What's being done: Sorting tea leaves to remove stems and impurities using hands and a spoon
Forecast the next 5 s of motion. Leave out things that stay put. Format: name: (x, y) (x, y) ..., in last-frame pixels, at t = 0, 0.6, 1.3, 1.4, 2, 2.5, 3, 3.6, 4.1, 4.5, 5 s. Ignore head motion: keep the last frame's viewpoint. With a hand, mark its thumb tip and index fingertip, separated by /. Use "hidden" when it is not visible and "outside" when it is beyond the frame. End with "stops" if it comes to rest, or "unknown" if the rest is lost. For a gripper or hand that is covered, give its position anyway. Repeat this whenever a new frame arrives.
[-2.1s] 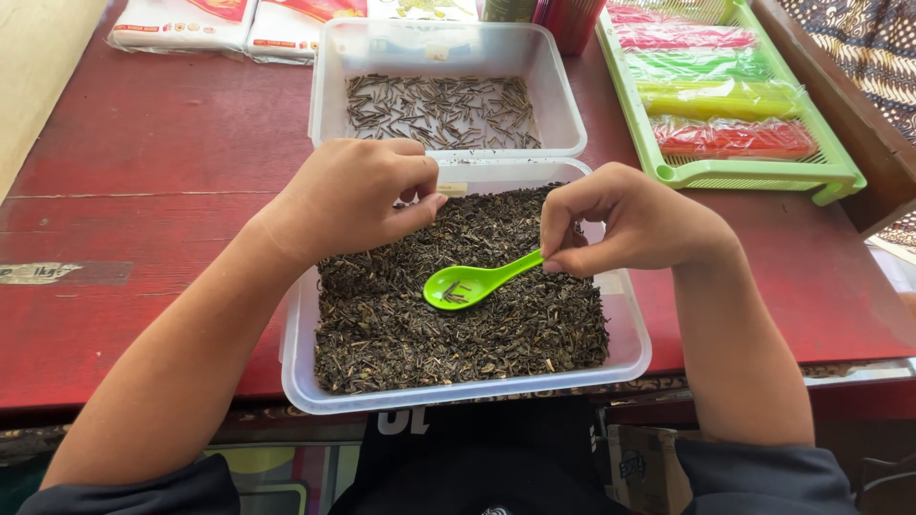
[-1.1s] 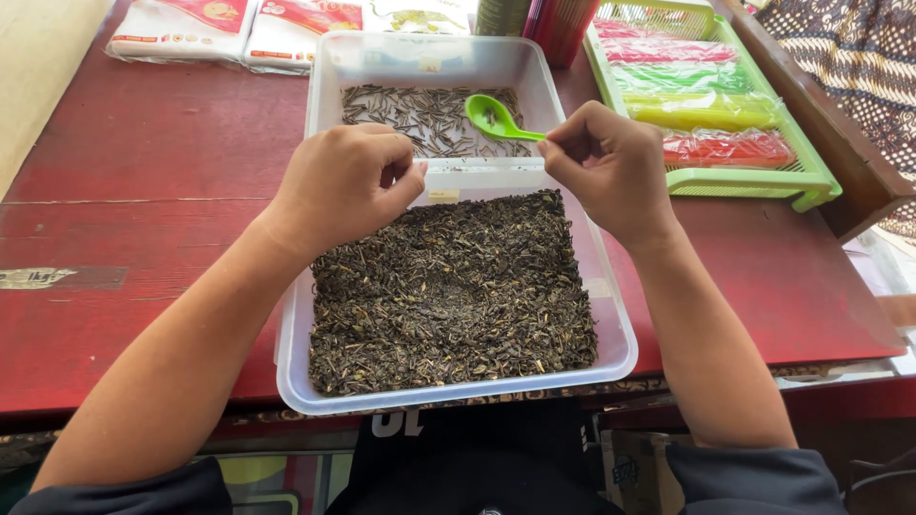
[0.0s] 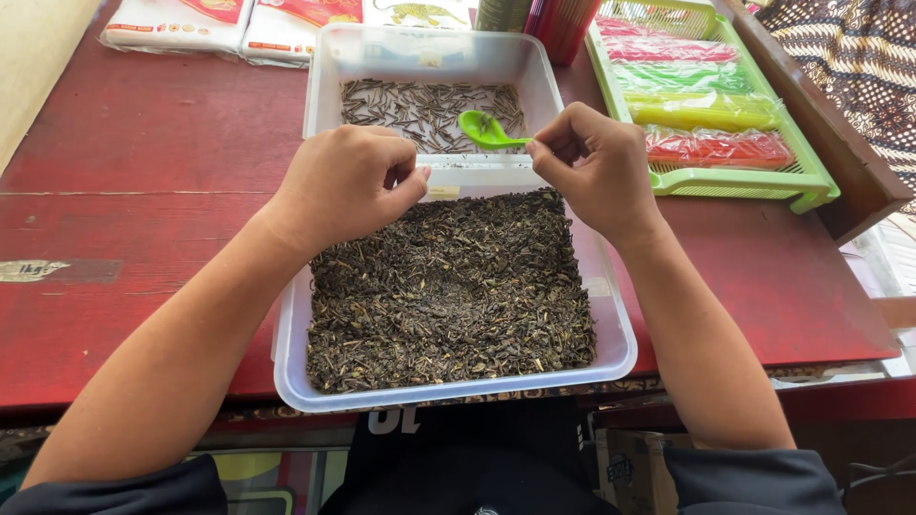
green plastic spoon: (492, 134) (499, 140) (490, 120) (482, 121) (465, 142) (464, 148) (464, 149) (466, 157) stops
left hand: (422, 173)/(392, 189) (423, 174)/(394, 191) (417, 164)/(404, 158) (419, 165)/(421, 136) (417, 168)/(440, 128) (424, 164)/(445, 143) (429, 163)/(435, 158) (430, 164)/(430, 165) (436, 174)/(432, 173) stops
right hand: (532, 145)/(539, 144) (531, 147)/(539, 146) (549, 134)/(554, 132) (543, 138)/(551, 137) (524, 158)/(536, 160) (526, 160)/(535, 163) (527, 162)/(537, 163) (534, 156)/(544, 157) (524, 157)/(529, 154) (525, 157)/(529, 153) (513, 166)/(518, 165)

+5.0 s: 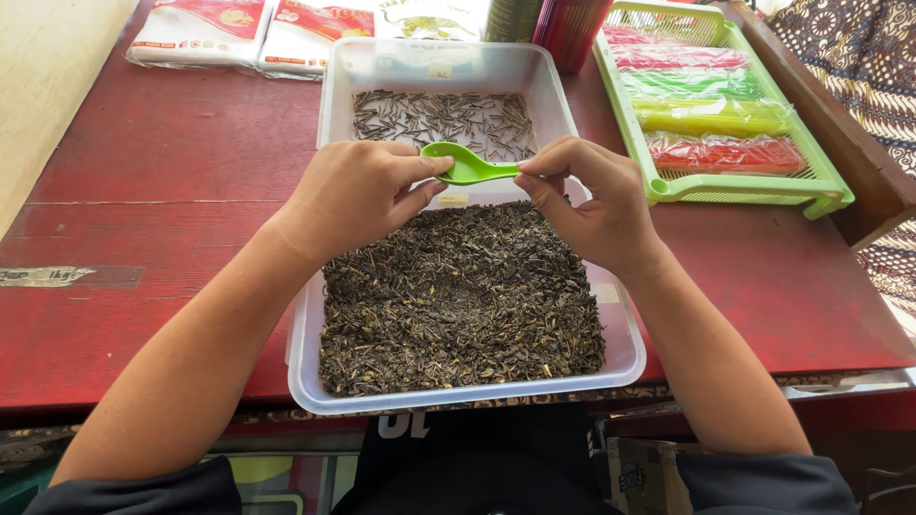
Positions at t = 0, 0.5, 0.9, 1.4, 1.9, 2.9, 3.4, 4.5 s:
green plastic spoon: (467, 167) (469, 160) (468, 158) (468, 164) (521, 115) (505, 126) (502, 119) (529, 78)
left hand: (439, 184)/(444, 175) (438, 186)/(441, 173) (441, 186)/(444, 170) (439, 188)/(445, 172) (438, 185)/(448, 146) (438, 183)/(441, 160) stops
right hand: (516, 172)/(522, 171) (518, 175)/(520, 176) (519, 172)/(524, 172) (518, 172)/(524, 171) (557, 125)/(564, 133) (540, 123)/(547, 128) (543, 115)/(551, 119) (597, 84)/(600, 104)

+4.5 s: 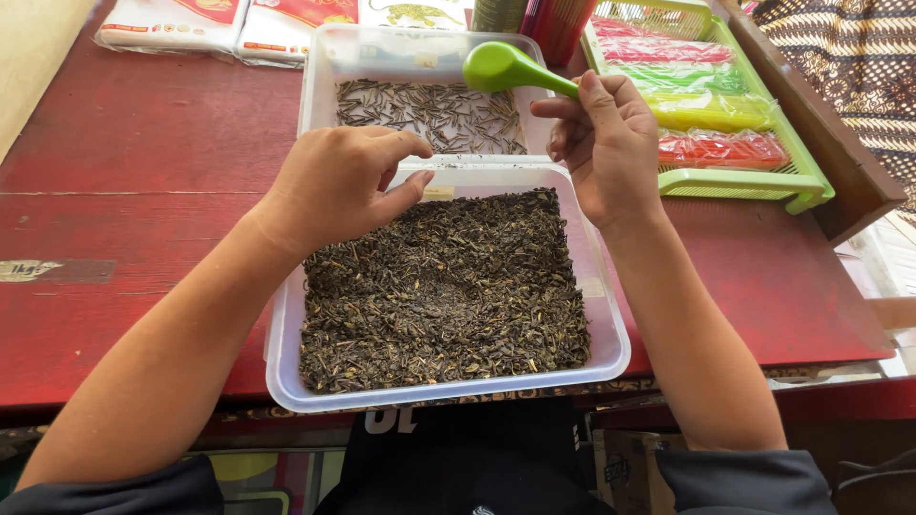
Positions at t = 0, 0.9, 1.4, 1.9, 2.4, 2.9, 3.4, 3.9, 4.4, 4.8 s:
green plastic spoon: (518, 70) (463, 133) (464, 147) (508, 162) (483, 197) (476, 213) (482, 221) (509, 189) (542, 218) (544, 224)
left hand: (423, 177)/(424, 158) (425, 152)/(394, 162) (424, 162)/(393, 175) (426, 161)/(406, 168) (429, 161)/(402, 172) stops
right hand: (587, 78)/(589, 98) (545, 118)/(530, 137) (522, 146)/(503, 132) (537, 145)/(529, 145) (495, 189)/(486, 199) (492, 197)/(487, 212) (495, 195)/(494, 217) (535, 153)/(529, 163) (523, 173)/(541, 187) (519, 171)/(533, 190)

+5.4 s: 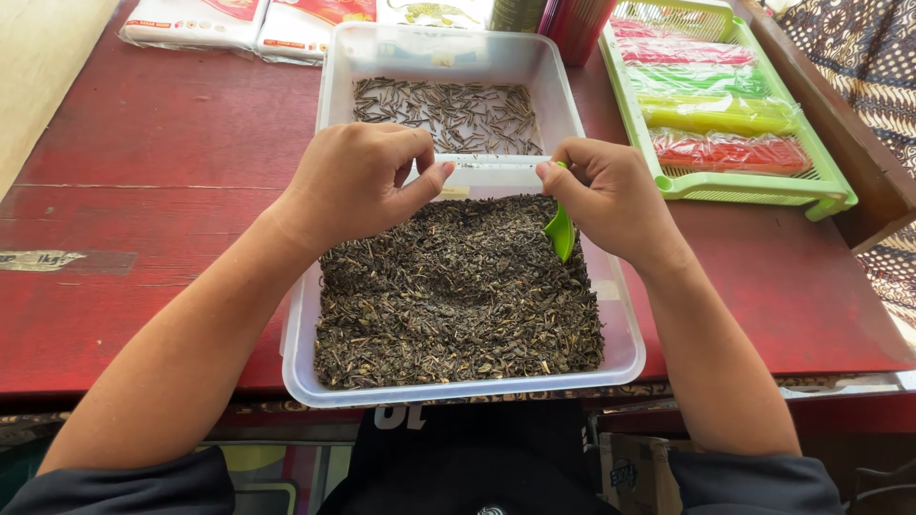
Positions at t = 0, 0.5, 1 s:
green plastic spoon: (561, 223) (558, 205) (535, 189)
right hand: (545, 168)/(553, 198) (561, 145)/(559, 169) (541, 180)/(551, 186)

